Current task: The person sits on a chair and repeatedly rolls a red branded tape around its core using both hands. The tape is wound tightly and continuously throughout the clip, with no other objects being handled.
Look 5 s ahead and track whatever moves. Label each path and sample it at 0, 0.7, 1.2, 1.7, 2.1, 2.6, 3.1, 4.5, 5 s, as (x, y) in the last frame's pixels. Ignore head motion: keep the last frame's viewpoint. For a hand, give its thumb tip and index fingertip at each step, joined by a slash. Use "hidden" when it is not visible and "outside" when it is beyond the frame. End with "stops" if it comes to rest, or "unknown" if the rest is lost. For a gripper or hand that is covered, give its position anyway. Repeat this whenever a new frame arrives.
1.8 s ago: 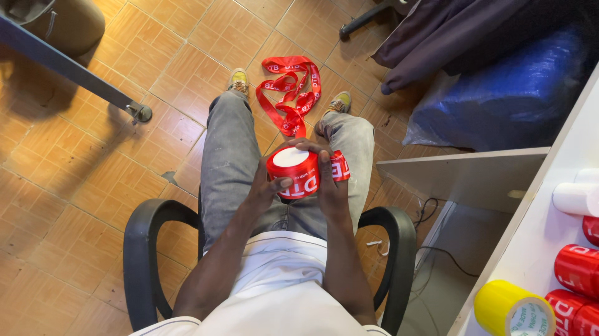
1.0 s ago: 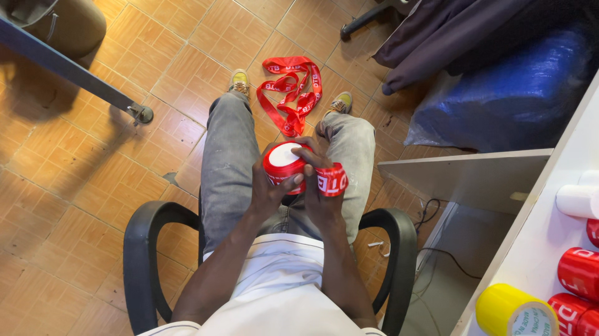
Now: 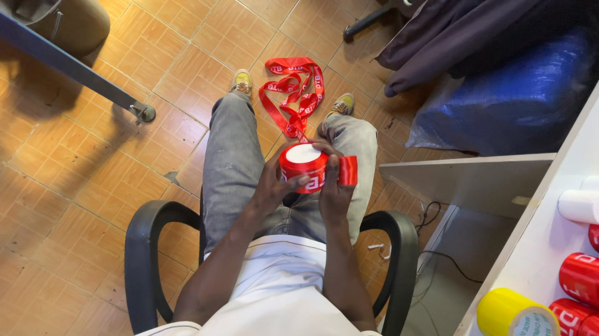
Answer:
red branded ribbon roll: (303, 166) (306, 164) (309, 167) (298, 176) (298, 174) (301, 167) (311, 170) (295, 172) (292, 171)
left hand: (310, 179)/(306, 149) (312, 182)/(304, 153) (310, 181)/(312, 154) (301, 194)/(313, 157) (306, 192)/(305, 154) (316, 183)/(307, 148) (308, 184)/(309, 151) (301, 190)/(303, 153) (298, 190)/(299, 152)
right hand: (334, 159)/(315, 148) (325, 162)/(315, 147) (339, 158)/(319, 145) (334, 162)/(307, 155) (332, 163)/(306, 154) (324, 163)/(312, 151) (342, 159)/(321, 147) (325, 162)/(302, 151) (315, 158)/(301, 148)

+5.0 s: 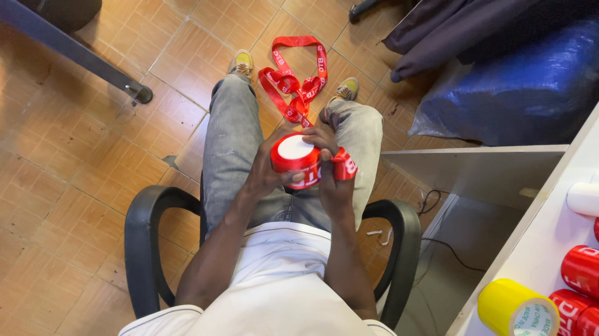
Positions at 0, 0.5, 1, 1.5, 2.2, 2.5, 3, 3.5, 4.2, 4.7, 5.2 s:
red branded ribbon roll: (297, 160) (302, 176) (314, 160) (302, 163) (302, 161) (306, 167) (303, 168) (304, 171) (306, 169) (301, 171) (301, 166)
left hand: (303, 180)/(304, 139) (294, 201)/(310, 151) (331, 188)/(320, 137) (317, 186)/(304, 139) (314, 182)/(305, 138) (312, 194)/(318, 145) (304, 191)/(313, 146) (301, 194)/(311, 150) (305, 193)/(312, 147) (301, 194)/(310, 149) (310, 185)/(307, 144)
right hand: (321, 147)/(306, 136) (339, 160)/(309, 153) (342, 165)/(328, 143) (332, 169)/(313, 150) (329, 161)/(312, 143) (336, 157)/(324, 147) (337, 154)/(312, 144) (338, 153)/(310, 145) (341, 153)/(311, 146) (325, 149)/(305, 141) (334, 152)/(311, 143)

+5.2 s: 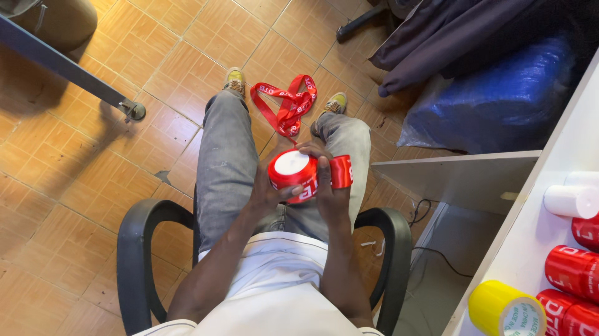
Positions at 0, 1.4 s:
red branded ribbon roll: (293, 174) (301, 164)
left hand: (302, 192)/(298, 154) (307, 176)/(300, 143)
right hand: (323, 159)/(302, 152) (331, 157)/(314, 143)

